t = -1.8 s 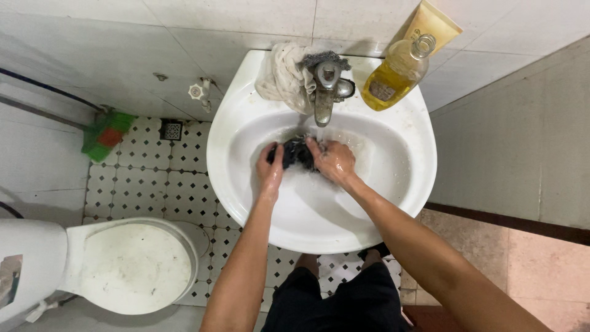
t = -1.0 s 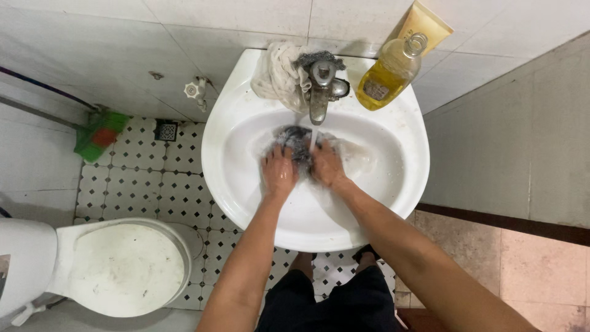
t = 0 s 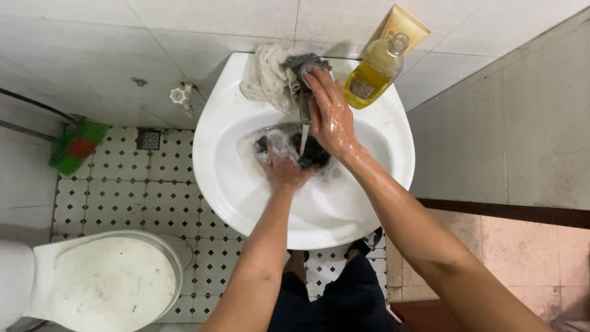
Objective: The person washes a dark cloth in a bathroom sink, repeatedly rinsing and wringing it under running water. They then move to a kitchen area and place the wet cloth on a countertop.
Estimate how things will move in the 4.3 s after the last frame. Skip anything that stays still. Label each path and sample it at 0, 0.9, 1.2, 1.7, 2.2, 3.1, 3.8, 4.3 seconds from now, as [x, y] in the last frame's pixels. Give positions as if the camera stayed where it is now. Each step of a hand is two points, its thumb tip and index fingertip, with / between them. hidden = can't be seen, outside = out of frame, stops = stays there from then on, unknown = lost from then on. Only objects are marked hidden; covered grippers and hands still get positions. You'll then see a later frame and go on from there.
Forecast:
dark cloth: [275, 148] [292, 155] [299, 152] [310, 137] [282, 165] [285, 148] [293, 160] [291, 145]
dark cloth with red patch: [312, 154] [318, 164] [323, 170] [328, 144] stops
left hand: [316, 171]/[293, 150] [294, 131]/[292, 137] [296, 128]/[301, 127] [300, 144]/[291, 125] [280, 169]/[277, 161] [282, 174]/[285, 173] [280, 144]/[300, 152] [292, 144]/[303, 148]
right hand: [316, 103]/[308, 74] [330, 166]/[328, 153] [316, 156]/[313, 155] [312, 122]/[308, 113] [298, 168]/[302, 168] [316, 173]/[307, 160] [295, 167]/[303, 146] [294, 150]/[296, 161]

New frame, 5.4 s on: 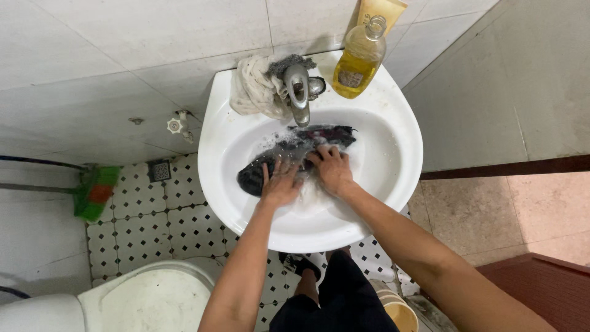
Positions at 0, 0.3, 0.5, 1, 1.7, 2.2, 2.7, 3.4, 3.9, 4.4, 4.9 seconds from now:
dark cloth: [269, 170] [268, 169] [276, 156] [287, 149] [278, 162] [284, 155] [287, 156] [243, 131] [228, 121] stops
dark cloth with red patch: [328, 136] [328, 136] [328, 136] [328, 136] [328, 136] [328, 136] [328, 136] [326, 139] [324, 145] [316, 147] [315, 148]
left hand: [304, 176]/[299, 157] [279, 150]/[300, 159] [287, 146]/[297, 152] [288, 148]/[299, 151] [273, 176]/[282, 179] [286, 157]/[303, 153] [288, 151]/[307, 154] [261, 127]/[239, 118] [272, 158]/[258, 140] [323, 159]/[318, 144] [298, 160]/[300, 156]
right hand: [317, 177]/[307, 158] [295, 171]/[292, 165] [284, 164]/[292, 172] [292, 147]/[293, 161] [309, 179]/[306, 160] [286, 177]/[292, 183] [293, 151]/[295, 165] [304, 152]/[304, 142] [312, 174]/[307, 166] [339, 141]/[331, 141] [372, 122]/[359, 113]

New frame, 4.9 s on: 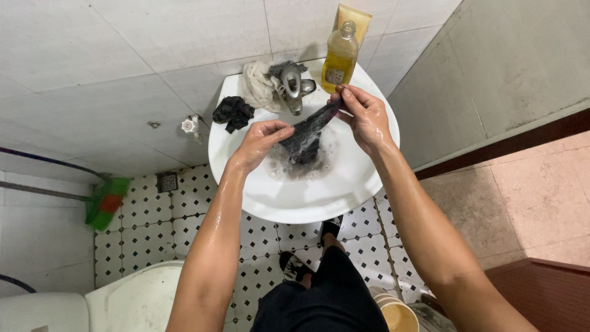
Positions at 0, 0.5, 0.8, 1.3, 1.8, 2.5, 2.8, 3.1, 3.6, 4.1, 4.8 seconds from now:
dark cloth with red patch: [307, 132] [294, 150] [300, 132] [300, 139] [301, 130] [298, 142] [295, 145] [304, 146] [289, 150] [294, 153] [300, 144]
left hand: [291, 130]/[293, 129] [292, 134]/[295, 127] [268, 126]/[268, 115] [280, 128]/[252, 146] [270, 146]/[271, 126] [292, 162]/[293, 155] [301, 161]/[293, 155] [299, 153]/[312, 160] [305, 142]/[314, 140] [297, 141]/[306, 144] [295, 148]/[286, 131]
right hand: [346, 91]/[337, 88] [305, 137]/[305, 134] [332, 121]/[328, 121] [335, 99]/[328, 87] [331, 127]/[322, 116] [308, 154]/[306, 141] [311, 142]/[312, 144] [315, 139]/[310, 145] [289, 154]/[300, 161] [306, 141]/[305, 149] [320, 134]/[318, 124]

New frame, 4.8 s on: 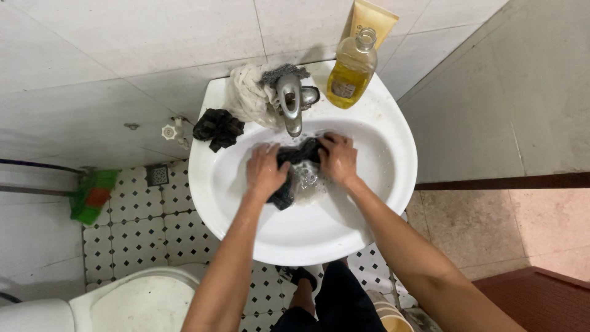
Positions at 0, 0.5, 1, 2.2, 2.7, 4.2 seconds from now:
dark cloth with red patch: [298, 157] [273, 171] [271, 166] [287, 164] [313, 157] [314, 153]
left hand: [291, 170]/[280, 148] [277, 159]/[303, 169] [283, 154]/[296, 152] [298, 178]/[286, 152] [311, 156]/[304, 135] [301, 154]/[300, 150]
right hand: [320, 153]/[319, 140] [290, 171]/[294, 167] [286, 166]/[288, 173] [310, 164]/[306, 145] [323, 177]/[323, 148] [316, 162]/[321, 155]

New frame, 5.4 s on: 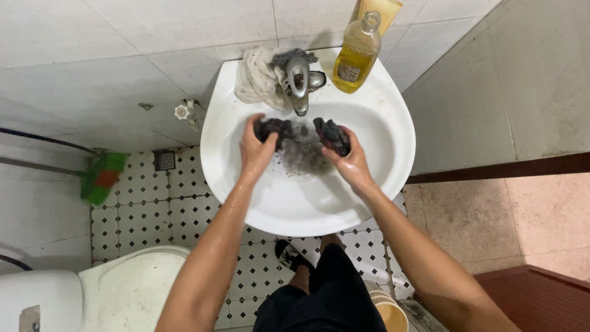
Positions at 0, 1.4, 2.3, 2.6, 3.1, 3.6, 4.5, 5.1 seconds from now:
dark cloth: [272, 130] [258, 168] [261, 168] [262, 167] [261, 167] [261, 167] [199, 156] [251, 154]
dark cloth with red patch: [332, 136] [267, 166] [270, 165] [271, 164] [271, 165] [270, 165] [210, 152] [260, 152]
left hand: [274, 132]/[264, 115] [267, 165]/[269, 162] [269, 163]/[270, 159] [269, 163]/[271, 159] [267, 161]/[271, 159] [267, 161]/[270, 160] [198, 155]/[207, 148] [251, 150]/[260, 146]
right hand: [322, 151]/[337, 127] [308, 151]/[312, 141] [305, 150]/[313, 144] [307, 150]/[313, 144] [325, 128]/[324, 126] [315, 85]/[303, 96] [260, 127]/[251, 133] [358, 125]/[354, 118]

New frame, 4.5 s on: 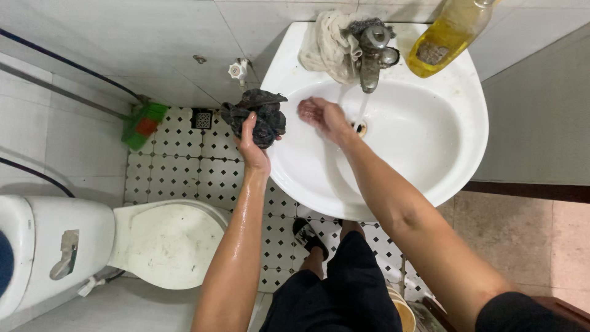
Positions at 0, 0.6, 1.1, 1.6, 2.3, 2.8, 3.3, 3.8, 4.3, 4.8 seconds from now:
dark cloth: [253, 118] [307, 126] [303, 129] [324, 131] [318, 130] [338, 129] [323, 133] [351, 123] [345, 124] [384, 133]
dark cloth with red patch: [264, 116] [317, 125] [313, 130] [334, 132] [325, 130] [341, 132] [327, 135] [359, 123] [353, 130] [390, 138]
left hand: [253, 117]/[261, 112] [308, 121]/[316, 120] [303, 125]/[310, 122] [320, 122]/[331, 121] [302, 118]/[321, 119] [341, 108]/[337, 111] [321, 110]/[322, 112] [328, 115]/[326, 109] [332, 113]/[346, 109] [364, 105]/[361, 111]
right hand: [313, 101]/[303, 106] [420, 117]/[416, 108] [354, 97]/[346, 97] [426, 124]/[414, 119] [354, 96]/[350, 112] [356, 121]/[347, 118] [346, 146]/[354, 122] [366, 132]/[374, 108] [355, 102]/[350, 112] [398, 78]/[406, 46]

